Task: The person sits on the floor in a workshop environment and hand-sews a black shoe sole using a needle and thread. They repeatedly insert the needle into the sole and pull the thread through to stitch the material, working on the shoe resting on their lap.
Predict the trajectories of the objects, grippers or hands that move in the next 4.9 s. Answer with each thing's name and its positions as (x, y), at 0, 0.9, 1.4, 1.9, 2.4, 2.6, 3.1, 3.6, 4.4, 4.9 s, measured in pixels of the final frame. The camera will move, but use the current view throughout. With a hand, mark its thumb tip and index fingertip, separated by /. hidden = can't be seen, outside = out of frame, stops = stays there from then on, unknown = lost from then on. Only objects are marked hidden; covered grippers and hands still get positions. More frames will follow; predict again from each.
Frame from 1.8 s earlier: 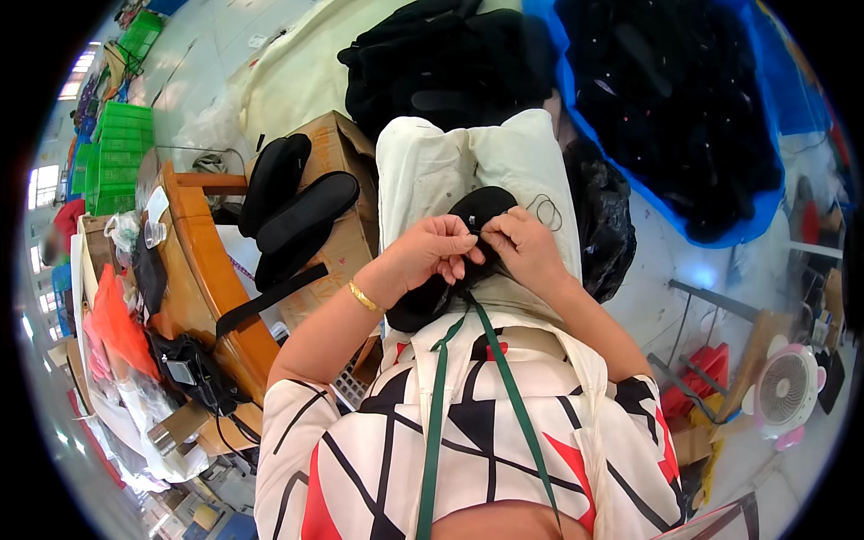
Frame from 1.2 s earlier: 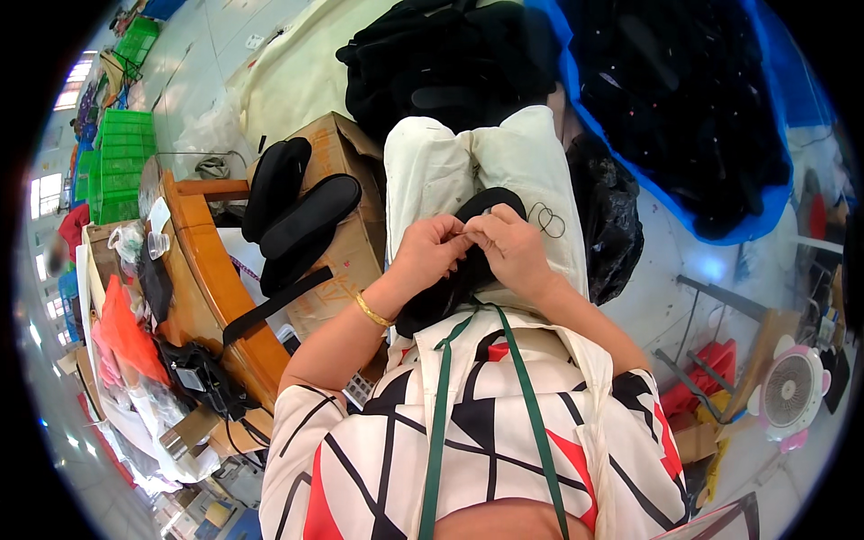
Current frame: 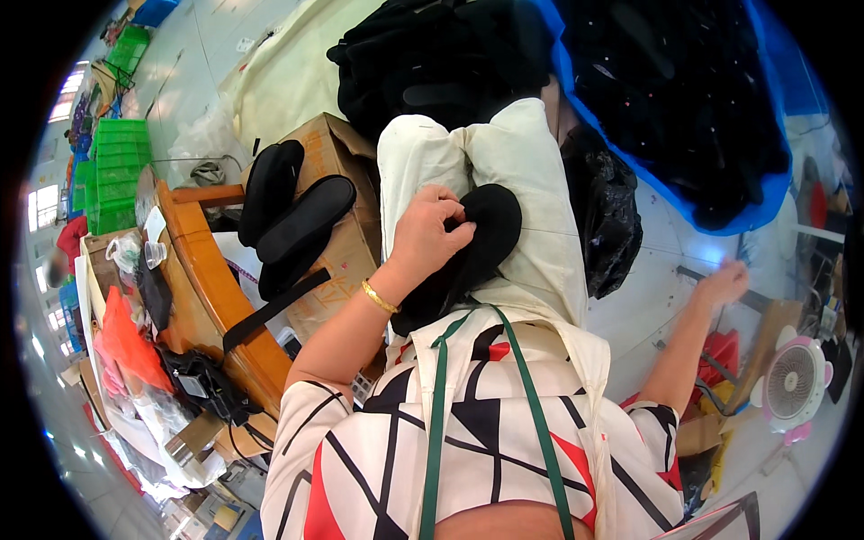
sewing needle with black thread: (740, 266) (508, 237) (476, 226) (465, 223) (704, 219) (709, 224) (736, 230) (804, 271) hidden hidden
left hand: (469, 226)/(460, 222) (469, 235)/(466, 240) (465, 240)/(462, 242) (469, 227)/(469, 232) (475, 241)/(470, 239) (476, 237)/(472, 234) (473, 231)/(476, 226) (478, 226)/(475, 227) (482, 225)/(477, 223) (486, 216)/(485, 219)
right hand: (736, 261)/(735, 261) (502, 266)/(504, 257) (494, 222)/(494, 223) (473, 223)/(474, 221) (714, 220)/(711, 221) (723, 235)/(718, 240) (753, 236)/(750, 230) (817, 276)/(813, 272) (505, 243)/(502, 235) (464, 300)/(509, 302)

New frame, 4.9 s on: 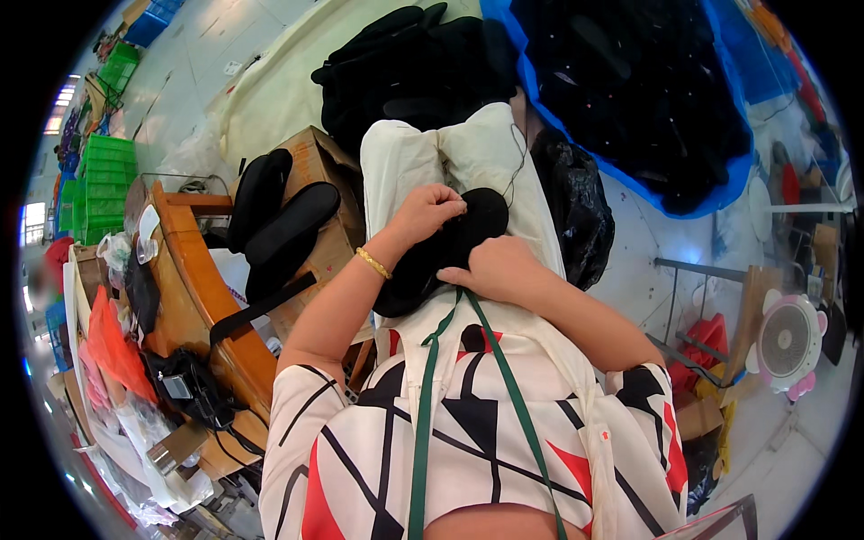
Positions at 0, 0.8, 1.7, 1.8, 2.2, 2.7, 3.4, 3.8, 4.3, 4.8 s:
black cloth shoe: (443, 251) (442, 254) (441, 255) (441, 255) (442, 252) (449, 253) (432, 233) (414, 220) (409, 238) (407, 232)
small black thread snips: hidden (493, 234) (481, 227) (481, 227) (484, 274) stops
left hand: (463, 205)/(462, 209) (464, 207)/(465, 210) (464, 210)/(465, 214) (465, 210)/(466, 214) (456, 217)/(448, 228) (468, 258)/(461, 252) (467, 195)/(466, 217) (467, 228)/(456, 222) (446, 242)/(439, 240) (449, 240)/(427, 239)
right hand: (447, 281)/(490, 283) (490, 244)/(499, 252) (480, 230)/(497, 236) (478, 232)/(496, 237) (494, 231)/(497, 217) (547, 215)/(544, 205) (464, 233)/(464, 218) (475, 200)/(485, 188) (462, 230)/(468, 220) (444, 228)/(456, 223)

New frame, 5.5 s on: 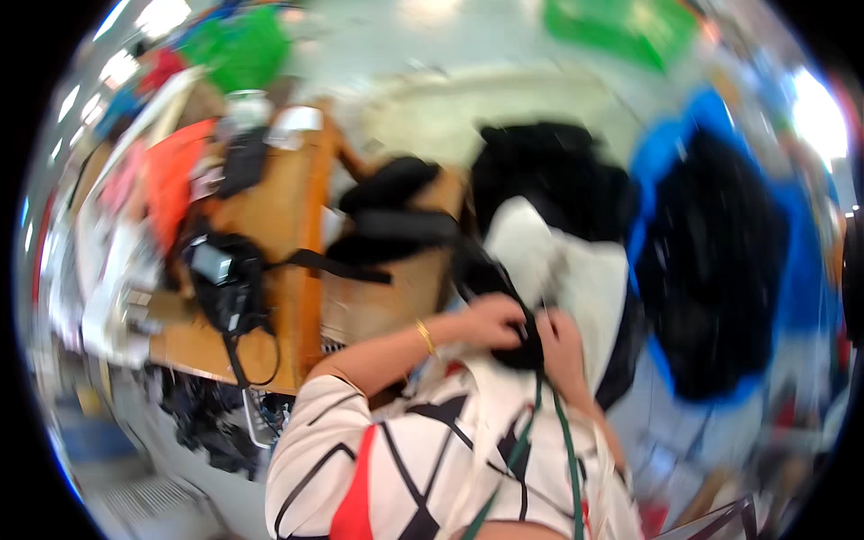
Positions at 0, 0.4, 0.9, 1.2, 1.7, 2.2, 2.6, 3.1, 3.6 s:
black cloth shoe: (497, 305) (506, 313) (509, 313) (510, 310) (509, 311) (509, 314) (666, 294) hidden hidden
sewing needle with black thread: hidden (557, 327) (562, 326) (649, 343) (689, 382) (554, 333) (580, 326) (609, 317) (586, 333)
left hand: (514, 342)/(515, 330) (508, 332)/(517, 326) (525, 340)/(508, 322) (520, 333)/(506, 323) (530, 340)/(509, 325) (518, 341)/(506, 327) (543, 281)/(547, 258) (486, 252)/(473, 250) (548, 304)/(545, 296)
right hand: (541, 320)/(543, 324) (558, 329)/(560, 328) (567, 327)/(567, 327) (652, 345)/(652, 353) (685, 389)/(688, 385) (550, 336)/(558, 335) (683, 310)/(673, 304) (606, 319)/(607, 318) (584, 335)/(584, 335)

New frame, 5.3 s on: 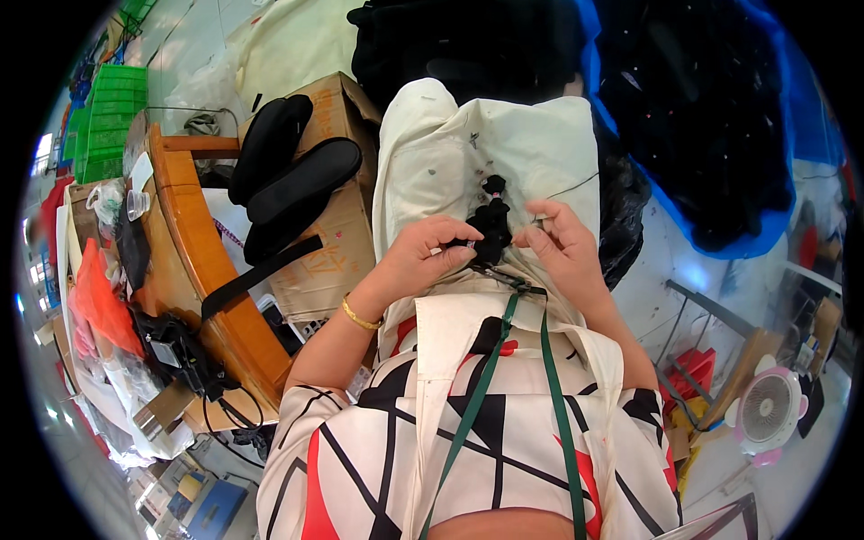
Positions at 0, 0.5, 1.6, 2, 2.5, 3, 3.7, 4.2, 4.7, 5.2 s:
black cloth shoe: (304, 181) (304, 181) (304, 181) (304, 181) (304, 181) (304, 181) (304, 181) (304, 181) (303, 184) (322, 172)
sewing needle with black thread: (528, 225) (485, 271) (488, 280) (487, 282) (489, 272) (486, 260) (600, 211) (674, 208) (513, 212) (515, 215)
small black fabric bow: (467, 247) (480, 276) (484, 291) (483, 292) (483, 280) (481, 273) (449, 228) (452, 225) (502, 222) (501, 214)
left hand: (471, 256)/(476, 242) (465, 281)/(479, 263) (471, 298)/(483, 281) (471, 301)/(483, 283) (475, 293)/(480, 274) (475, 286)/(475, 266) (447, 239)/(447, 224) (462, 233)/(456, 224) (350, 175)/(333, 170) (343, 170)/(324, 155)
right hand: (528, 231)/(520, 229) (509, 276)/(499, 268) (501, 292)/(493, 289) (507, 294)/(494, 293) (495, 285)/(494, 286) (492, 262)/(494, 259) (615, 213)/(614, 223) (674, 211)/(677, 206) (508, 219)/(506, 215) (513, 225)/(512, 222)

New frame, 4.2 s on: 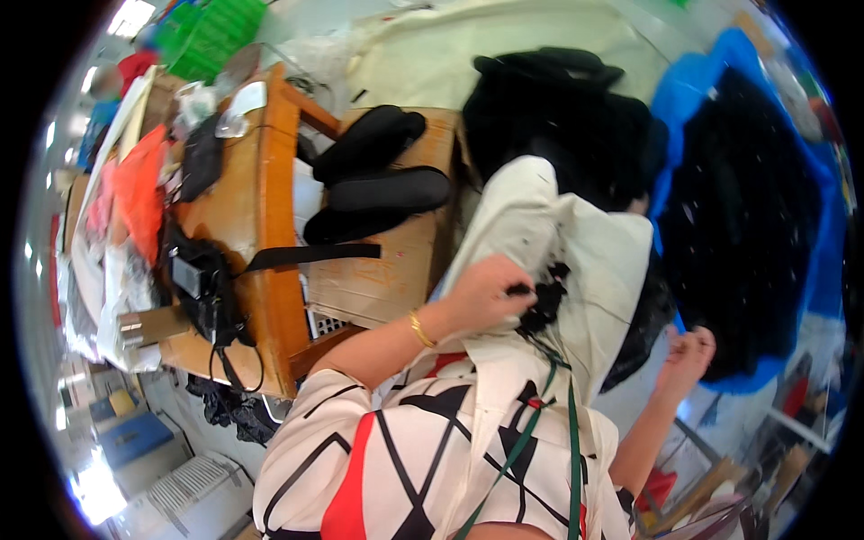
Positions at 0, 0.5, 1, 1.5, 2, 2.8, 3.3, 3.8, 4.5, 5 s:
black cloth shoe: (386, 190) (391, 193) (413, 192) (472, 279) (489, 282) (490, 282) (493, 283) (492, 285) (494, 271) (550, 276)
sewing needle with black thread: (691, 335) (568, 297) (569, 300) (585, 300) (513, 306) (525, 287) (525, 290) (524, 294) (544, 294) (662, 308)
small black fabric bow: (522, 289) (556, 302) (558, 295) (574, 302) (496, 296) hidden hidden hidden (515, 291) (530, 293)
left hand: (528, 299)/(526, 289) (443, 208)/(429, 195) (441, 201)/(432, 180) (505, 311)/(493, 279) (508, 292)/(508, 283) (517, 278)/(512, 273) (517, 283)/(516, 279) (513, 281)/(511, 281) (532, 305)/(530, 299) (539, 312)/(547, 291)
right hand: (690, 337)/(694, 333) (562, 302)/(561, 297) (565, 308)/(564, 305) (582, 306)/(578, 300) (517, 311)/(517, 305) (534, 304)/(531, 301) (530, 301)/(528, 301) (529, 302)/(529, 297) (551, 297)/(551, 295) (672, 310)/(664, 325)

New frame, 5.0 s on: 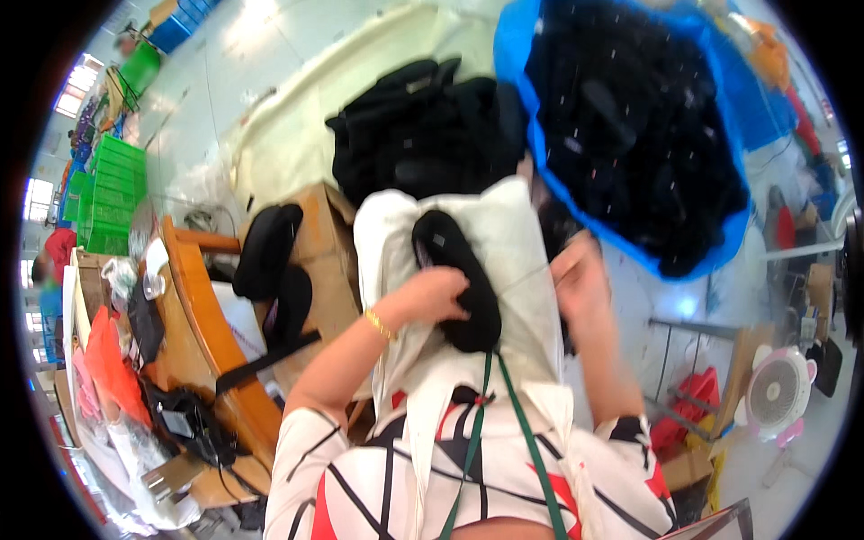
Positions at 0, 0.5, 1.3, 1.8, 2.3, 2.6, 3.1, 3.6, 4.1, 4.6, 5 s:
sewing needle with black thread: (570, 247) (690, 270) (462, 314) (460, 313) (476, 317) (480, 319) (485, 321) (481, 322) (483, 282) (477, 294) (463, 316)
small black fabric bow: (441, 304) (456, 299) (452, 316) (451, 316) (467, 312) (471, 312) (474, 311) (473, 313) (465, 320) (454, 319) (462, 324)
left hand: (462, 315)/(460, 293) (468, 309)/(450, 304) (445, 302)/(455, 311) (445, 303)/(456, 311) (459, 316)/(460, 312) (467, 319)/(467, 316) (469, 317)/(467, 312) (470, 319)/(468, 317) (474, 325)/(469, 322) (456, 324)/(453, 316) (460, 331)/(457, 322)
right hand: (581, 243)/(581, 260) (706, 268)/(703, 269) (478, 321)/(473, 315) (477, 320)/(471, 314) (477, 323)/(474, 325) (479, 322)/(476, 321) (488, 327)/(474, 313) (479, 322)/(475, 310) (493, 300)/(477, 283) (477, 306)/(477, 296) (466, 306)/(470, 310)

